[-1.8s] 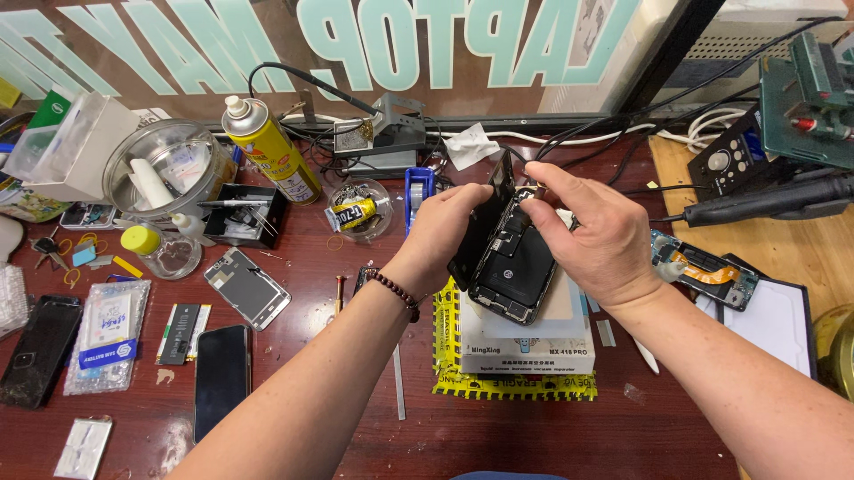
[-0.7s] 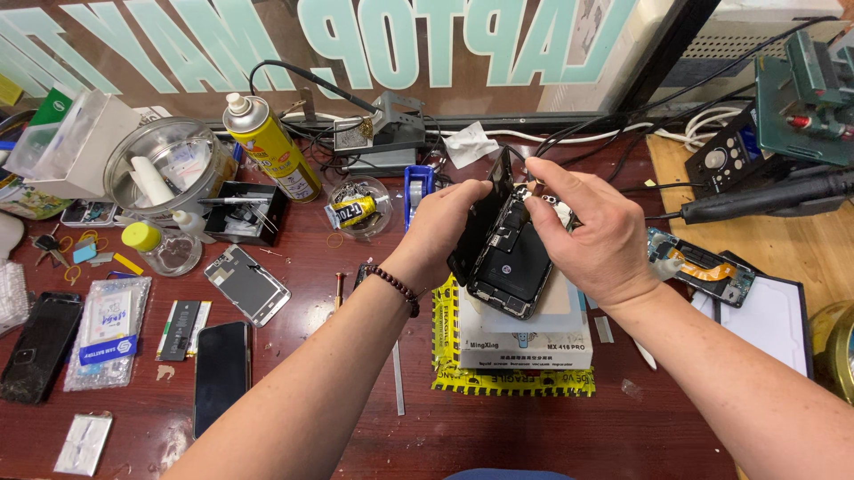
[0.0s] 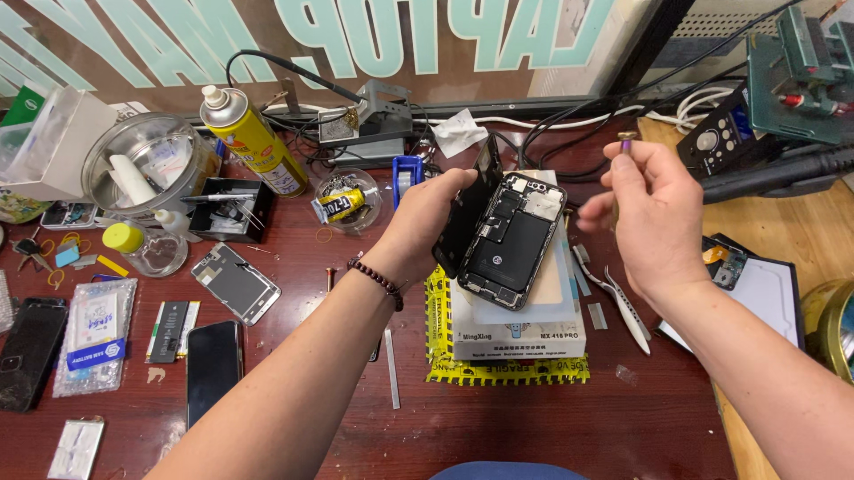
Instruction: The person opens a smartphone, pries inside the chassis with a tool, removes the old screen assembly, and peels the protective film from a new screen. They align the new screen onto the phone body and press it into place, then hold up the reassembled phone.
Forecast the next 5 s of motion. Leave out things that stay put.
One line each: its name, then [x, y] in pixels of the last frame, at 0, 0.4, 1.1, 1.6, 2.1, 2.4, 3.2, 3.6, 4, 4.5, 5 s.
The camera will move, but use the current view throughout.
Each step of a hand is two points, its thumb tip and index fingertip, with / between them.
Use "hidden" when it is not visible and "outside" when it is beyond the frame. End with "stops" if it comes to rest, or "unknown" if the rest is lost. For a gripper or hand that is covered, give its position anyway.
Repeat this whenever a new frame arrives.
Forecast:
gold precision screwdriver with purple band: [624, 145] [531, 243] [515, 237] [561, 208] [550, 213] [543, 206] [512, 238] [515, 238] [524, 220] [539, 214] [551, 218]
right hand: [616, 161]/[605, 158] [520, 247]/[514, 219] [509, 240]/[507, 218] [534, 210]/[543, 223] [524, 212]/[517, 226] [558, 180]/[531, 206] [516, 214]/[500, 237] [521, 215]/[504, 238] [530, 198]/[514, 219] [542, 193]/[528, 212] [556, 195]/[540, 215]

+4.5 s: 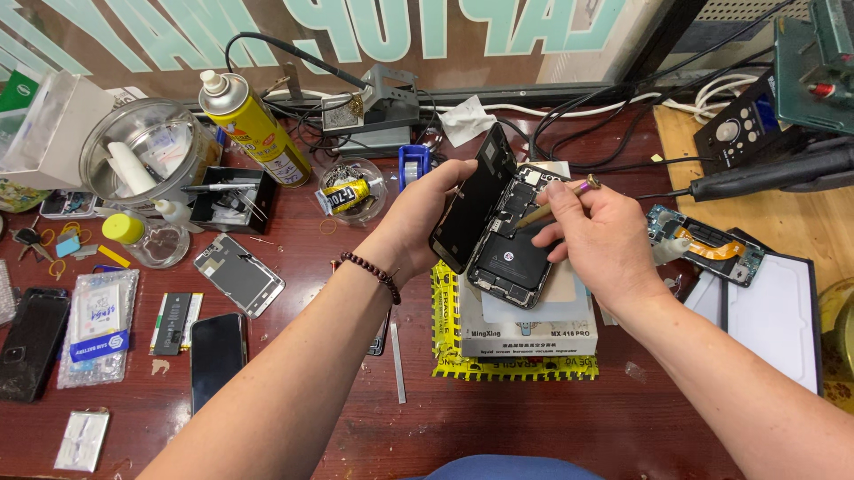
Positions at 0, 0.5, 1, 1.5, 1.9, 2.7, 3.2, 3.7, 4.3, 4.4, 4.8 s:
gold precision screwdriver with purple band: [550, 207] [563, 211] [554, 188] [554, 173] [577, 147] [595, 137] [614, 204] [599, 229] [595, 238] [591, 239] [608, 322]
left hand: [469, 163]/[494, 183] [469, 162]/[492, 184] [470, 163]/[491, 183] [469, 163]/[494, 183] [469, 165]/[492, 184] [470, 164]/[493, 185] [469, 164]/[488, 188] [465, 163]/[482, 185] [465, 163]/[483, 183] [467, 163]/[484, 185] [525, 205]/[496, 171]
right hand: [553, 185]/[538, 204] [568, 188]/[550, 208] [559, 172]/[545, 182] [558, 152]/[549, 170] [582, 123]/[572, 144] [607, 114]/[588, 137] [630, 185]/[606, 202] [611, 212]/[588, 225] [608, 221]/[583, 234] [610, 222]/[586, 236] [595, 286]/[607, 307]

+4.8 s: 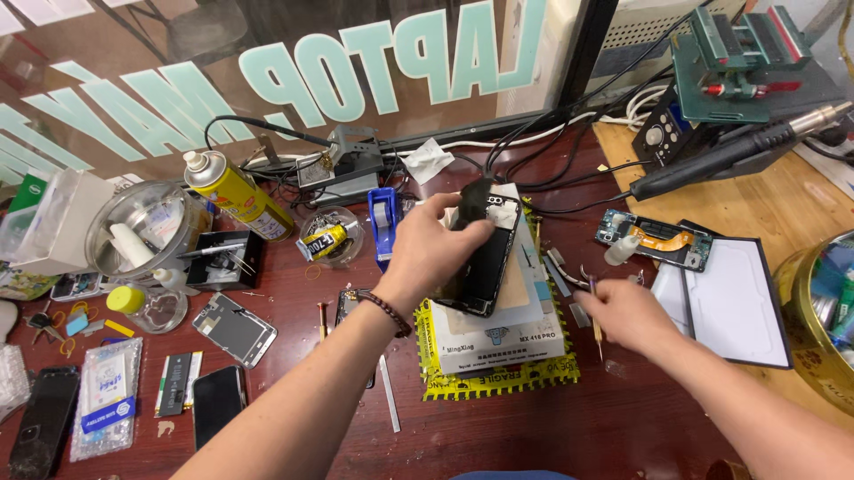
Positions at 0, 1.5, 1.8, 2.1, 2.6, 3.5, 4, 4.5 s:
black smartphone with attached screen: [483, 249] [475, 223] [465, 230] [469, 240] stops
left hand: [487, 226]/[459, 200] [456, 167]/[418, 172] [374, 156]/[465, 162] [401, 137]/[472, 137] [444, 139]/[473, 157] [454, 130]/[471, 154] [432, 119]/[473, 156] [452, 123]/[469, 155]
right hand: [577, 294]/[593, 313] [483, 260]/[464, 229] [497, 261]/[463, 238] [501, 264]/[475, 242] [456, 314]/[470, 212] [469, 318]/[466, 215] [479, 310]/[468, 226] [470, 320]/[451, 222]

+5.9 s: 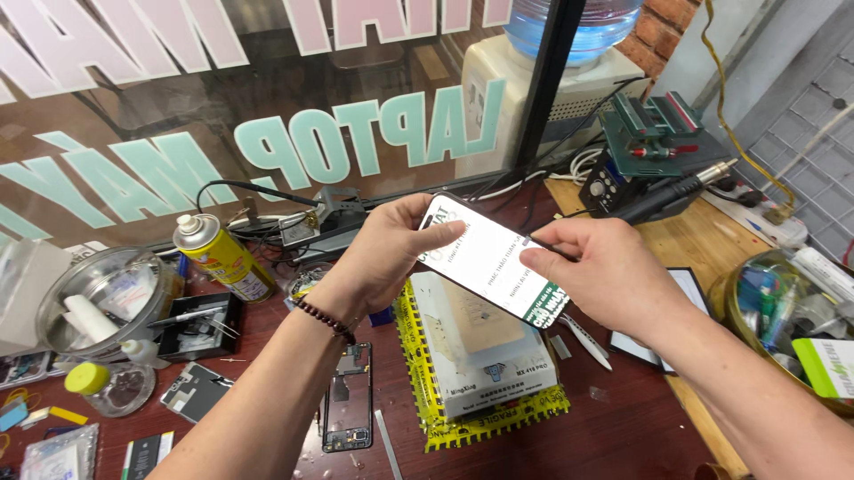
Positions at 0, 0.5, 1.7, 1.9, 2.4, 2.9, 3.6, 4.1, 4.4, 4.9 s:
black smartphone with attached screen: [491, 261] [495, 225] [502, 249] [498, 252] [492, 265] [493, 249] [503, 258] [493, 251] [498, 254] [501, 259]
left hand: [460, 227]/[465, 217] [435, 221]/[446, 210] [440, 212]/[458, 214] [429, 215]/[450, 216] [466, 242]/[468, 239] [453, 256]/[471, 251] [464, 254]/[492, 250] [457, 248]/[482, 246] [460, 248]/[484, 249] [465, 251]/[489, 252]
right hand: [525, 256]/[525, 257] [534, 241]/[525, 217] [522, 240]/[515, 236] [527, 247]/[518, 233] [530, 253]/[517, 240] [522, 254]/[522, 210] [526, 256]/[532, 223] [535, 260]/[528, 234] [533, 253]/[522, 224] [528, 259]/[523, 230]

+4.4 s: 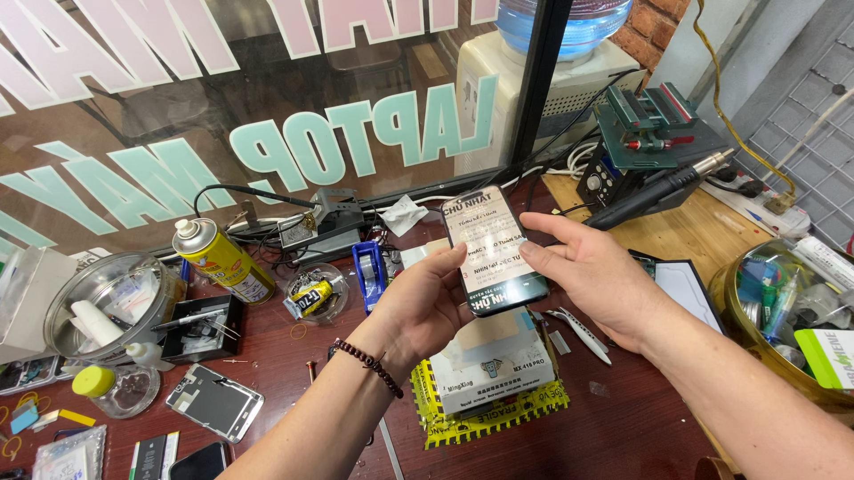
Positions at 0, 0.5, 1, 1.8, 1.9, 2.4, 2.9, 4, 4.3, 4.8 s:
black smartphone with attached screen: [494, 251] [496, 256] [497, 259] [490, 243] [491, 248] [494, 257] [485, 247] [356, 347] [353, 342] [364, 340]
left hand: [456, 245]/[480, 246] [461, 249]/[485, 248] [461, 253]/[474, 258] [470, 246]/[442, 190] [459, 242]/[452, 224] [473, 252]/[480, 248] [486, 222]/[488, 232] [334, 311]/[347, 312] [335, 307]/[349, 306] [351, 302]/[362, 312]
right hand: [528, 248]/[518, 220] [522, 255]/[518, 226] [525, 235]/[509, 232] [530, 233]/[526, 214] [526, 235]/[520, 216] [533, 226]/[522, 204] [502, 226]/[493, 216] [458, 273]/[451, 266] [466, 277]/[467, 271] [465, 278]/[466, 271]

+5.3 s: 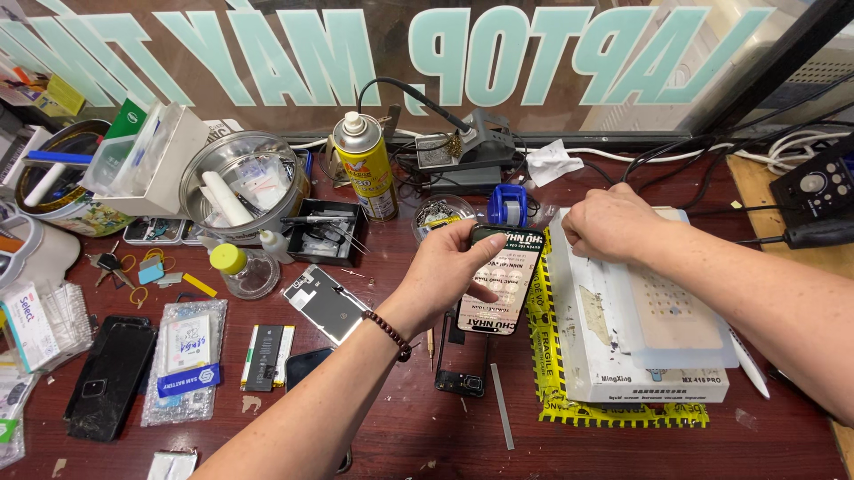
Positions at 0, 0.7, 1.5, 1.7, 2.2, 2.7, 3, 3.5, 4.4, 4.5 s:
black smartphone with attached screen: [500, 280] [493, 282] [580, 218] [658, 218] [684, 247] [672, 256] [670, 256] [678, 258] [685, 257] [685, 256]
left hand: [503, 237]/[506, 249] [493, 240]/[496, 251] [572, 201]/[575, 191] [658, 200]/[655, 190] [687, 225]/[676, 222] [680, 228]/[668, 231] [674, 225]/[665, 230] [686, 225]/[680, 226] [702, 224]/[687, 226] [702, 222]/[690, 220]
right hand: [582, 250]/[583, 246] [576, 248]/[571, 246] [661, 154]/[648, 140] [769, 135]/[732, 130] [759, 182]/[754, 163] [757, 177]/[727, 173] [731, 190]/[719, 178] [731, 199]/[734, 170] [753, 196]/[740, 160] [748, 194]/[737, 162]

